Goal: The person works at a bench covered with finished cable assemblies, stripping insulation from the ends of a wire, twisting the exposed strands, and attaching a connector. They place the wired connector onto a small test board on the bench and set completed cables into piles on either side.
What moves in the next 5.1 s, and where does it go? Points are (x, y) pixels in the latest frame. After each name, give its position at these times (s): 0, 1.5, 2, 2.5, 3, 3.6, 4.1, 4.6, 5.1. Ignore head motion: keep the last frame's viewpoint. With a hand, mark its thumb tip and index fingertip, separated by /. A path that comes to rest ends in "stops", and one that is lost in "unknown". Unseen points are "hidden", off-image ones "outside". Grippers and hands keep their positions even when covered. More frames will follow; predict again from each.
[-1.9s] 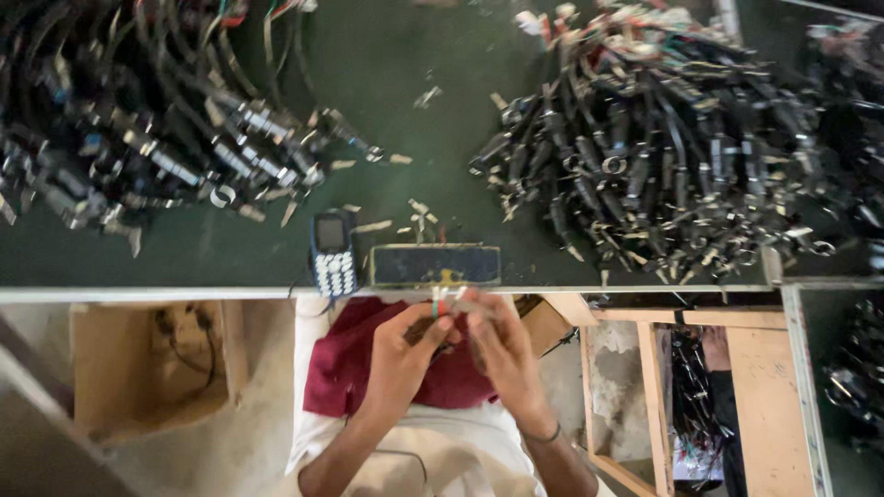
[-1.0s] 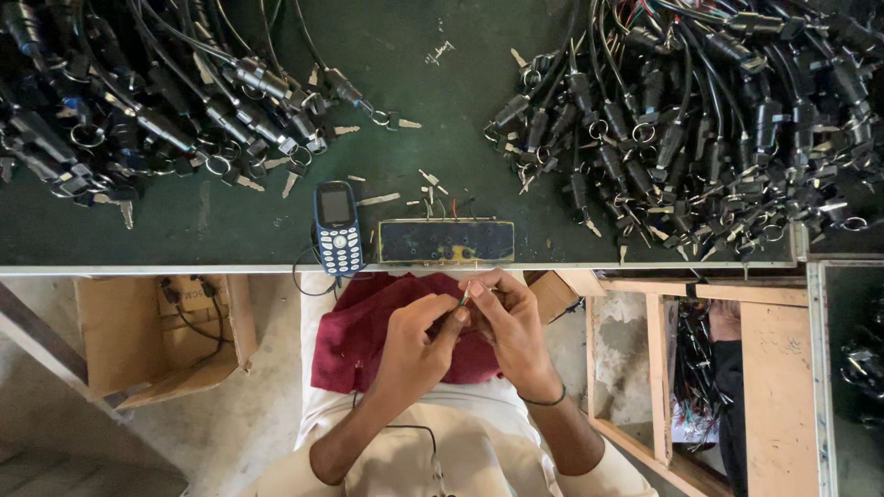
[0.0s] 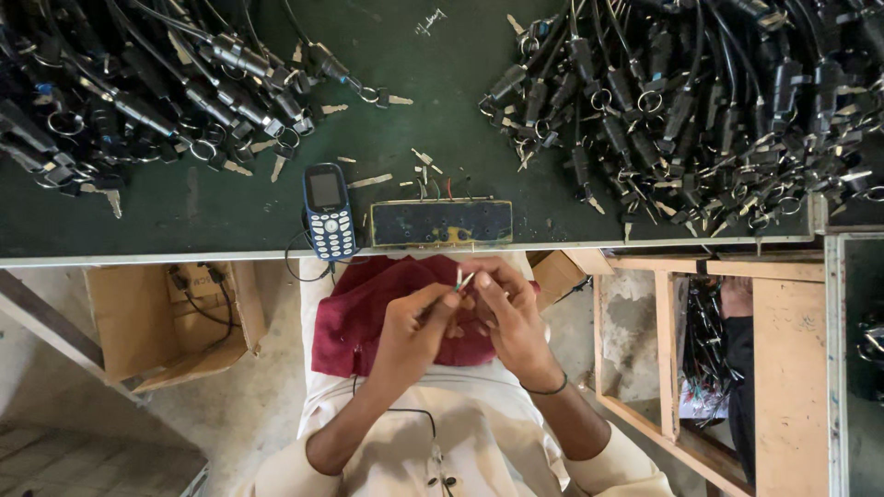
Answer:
left hand: (455, 296)/(466, 305) (451, 297)/(456, 301) (438, 285)/(441, 289) (453, 274)/(449, 285) (449, 267)/(448, 275) (448, 263)/(447, 272) (431, 262)/(428, 267) (435, 265)/(430, 274) (427, 268)/(421, 274)
right hand: (484, 277)/(467, 274) (465, 282)/(454, 286) (479, 292)/(464, 264) (489, 275)/(475, 282) (478, 272)/(471, 286) (466, 260)/(461, 281) (453, 263)/(445, 272) (455, 259)/(446, 265) (457, 259)/(450, 263)

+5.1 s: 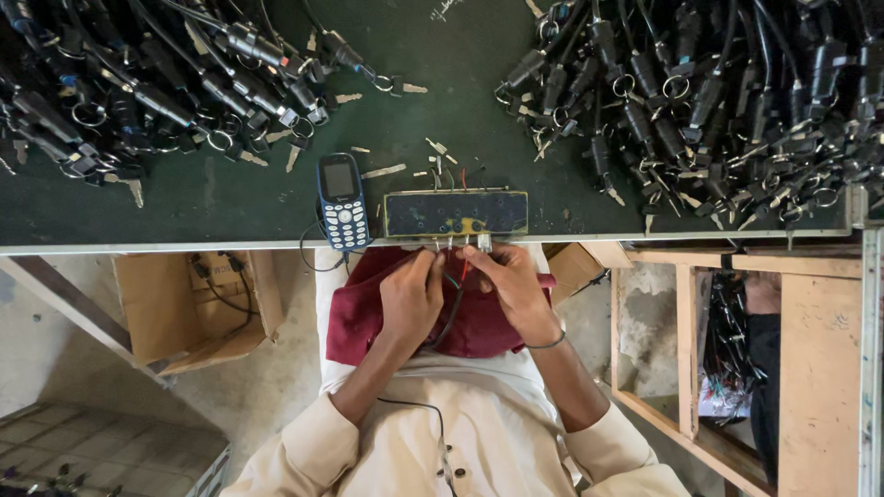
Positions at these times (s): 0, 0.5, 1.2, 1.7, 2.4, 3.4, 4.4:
black ignition switch with cable: (454, 306) (455, 304) (443, 308) (455, 317) (435, 303) (436, 302) (447, 307)
pair of black-headed keys on a ring: hidden hidden hidden (498, 315) (517, 308) (521, 329) (534, 316)
left hand: (441, 259)/(435, 265) (440, 256)/(437, 261) (440, 238)/(445, 256) (409, 239)/(410, 237) (487, 319)/(482, 305) (495, 333)/(489, 314) (519, 334)/(511, 322)
right hand: (471, 250)/(464, 255) (472, 250)/(466, 256) (442, 305)/(437, 302) (487, 324)/(482, 297) (516, 307)/(514, 318) (517, 312)/(522, 339) (531, 326)/(537, 317)

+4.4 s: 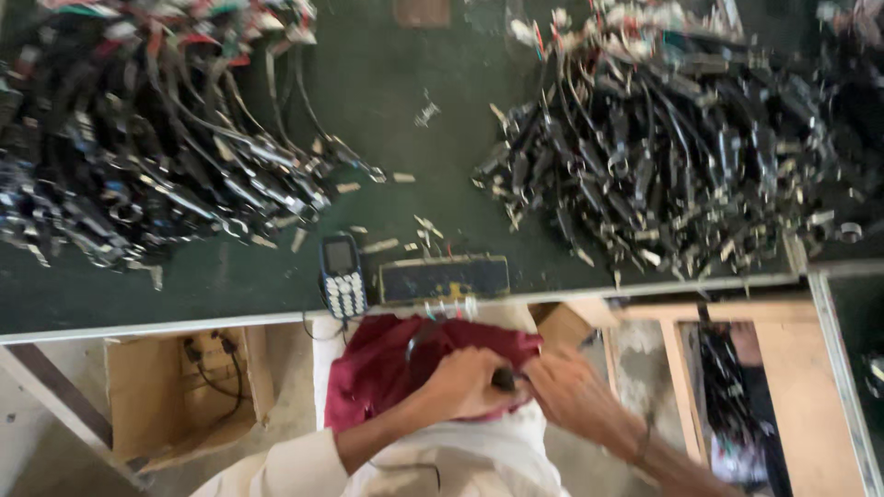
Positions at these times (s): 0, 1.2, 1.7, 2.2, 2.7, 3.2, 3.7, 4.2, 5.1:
black ignition switch with cable: (442, 373) (433, 372) (437, 368) (430, 352) (429, 363) (431, 367) (432, 370) (430, 373) (428, 364)
pair of black-headed keys on a ring: (528, 376) (516, 374) (516, 374) (524, 359) (535, 338) (537, 341) (538, 340) (541, 363) (503, 362)
left hand: (514, 395)/(506, 384) (494, 393)/(492, 378) (490, 390)/(485, 375) (473, 360)/(478, 359) (490, 368)/(502, 354) (488, 376)/(506, 357) (489, 375)/(485, 376) (493, 382)/(496, 371) (480, 371)/(475, 363)
right hand: (526, 387)/(530, 376) (505, 379)/(525, 383) (515, 370)/(513, 382) (627, 325)/(610, 318) (540, 330)/(523, 326) (540, 333)/(522, 329) (545, 331)/(526, 331) (538, 355)/(527, 351) (495, 368)/(504, 357)

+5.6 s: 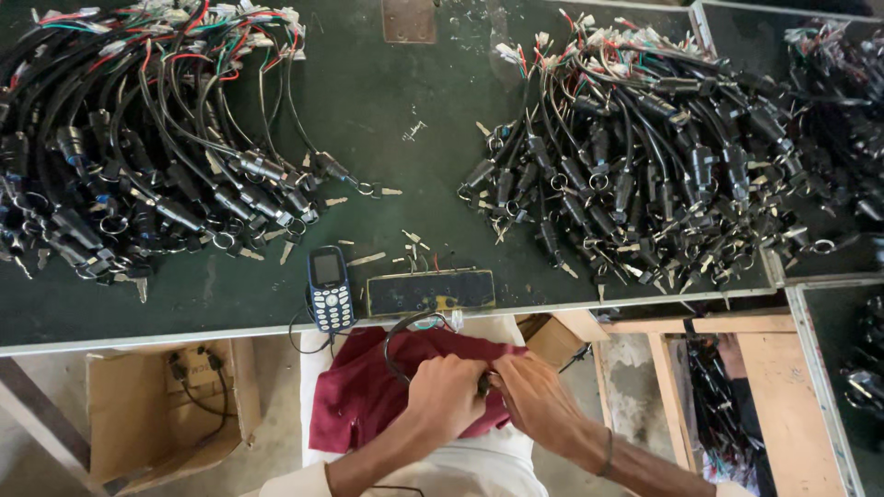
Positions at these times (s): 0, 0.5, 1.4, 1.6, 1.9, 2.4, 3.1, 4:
black ignition switch with cable: (421, 380) (471, 425) (133, 483) (162, 415) (174, 404) (196, 383) stops
pair of black-headed keys on a ring: (497, 378) (372, 404) (160, 446) (158, 374) hidden hidden hidden hidden
black ignition switch with cable and keys: (482, 170) (482, 170) (482, 170) (482, 170) (482, 170) (482, 170) (554, 143) (480, 357)
left hand: (474, 391)/(472, 383) (540, 484)/(565, 429) (122, 470)/(107, 474) (103, 431)/outside (223, 386)/(134, 379) (448, 396)/(455, 369) (415, 399)/(426, 382) (365, 377)/(376, 364)
right hand: (496, 380)/(507, 380) (673, 346)/(658, 341) (606, 292)/(605, 293) (603, 295)/(600, 300) (625, 292)/(619, 306) (559, 206)/(547, 209) (648, 36)/(617, 43) (522, 374)/(505, 340)

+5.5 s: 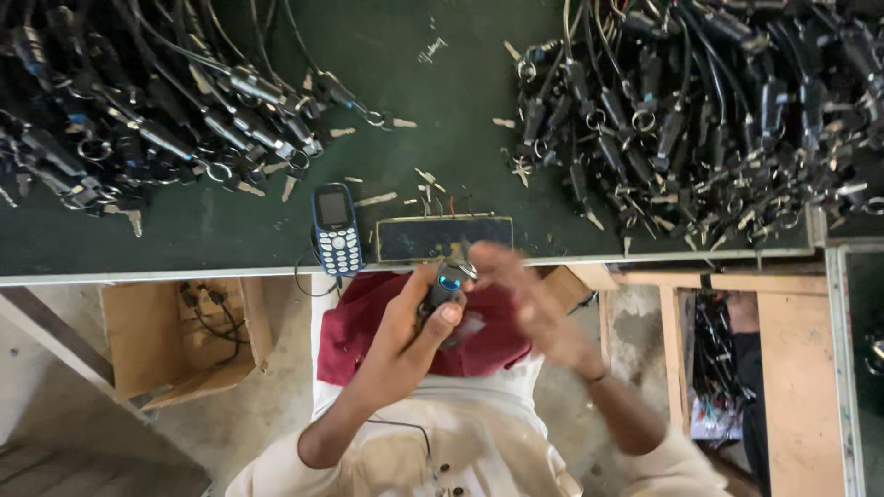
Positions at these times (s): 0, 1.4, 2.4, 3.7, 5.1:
black ignition switch with cable and keys: (445, 293) (368, 288) (479, 319) (461, 310) (456, 324)
left hand: (461, 309)/(466, 292) (311, 312)/(336, 280) (415, 375)/(479, 339) (467, 296)/(473, 309) (458, 311)/(465, 321)
right hand: (504, 313)/(477, 258) (563, 260)/(518, 254) (601, 196)/(564, 205) (494, 275)/(482, 279) (468, 293)/(466, 289)

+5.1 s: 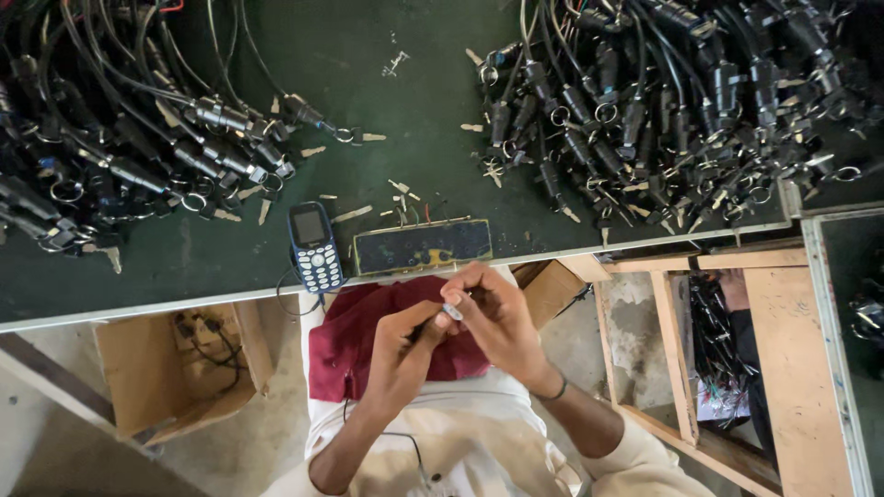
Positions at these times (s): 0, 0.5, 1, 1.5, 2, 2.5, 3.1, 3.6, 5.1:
black ignition switch with cable and keys: (445, 329) (445, 322) (437, 314) (404, 343) (484, 275) (457, 278) (299, 59) stops
left hand: (448, 316)/(456, 324) (451, 305)/(455, 308) (442, 302)/(458, 317) (302, 254)/(325, 257) (476, 326)/(486, 281) (458, 294)/(469, 277) (287, 212)/(310, 207) (445, 342)/(457, 337) (439, 254)/(464, 247)
right hand: (455, 296)/(453, 292) (465, 292)/(463, 289) (467, 293)/(464, 292) (443, 393)/(430, 364) (522, 306)/(484, 244) (468, 336)/(462, 281) (619, 249)/(586, 257) (645, 26)/outside (502, 276)/(490, 255)

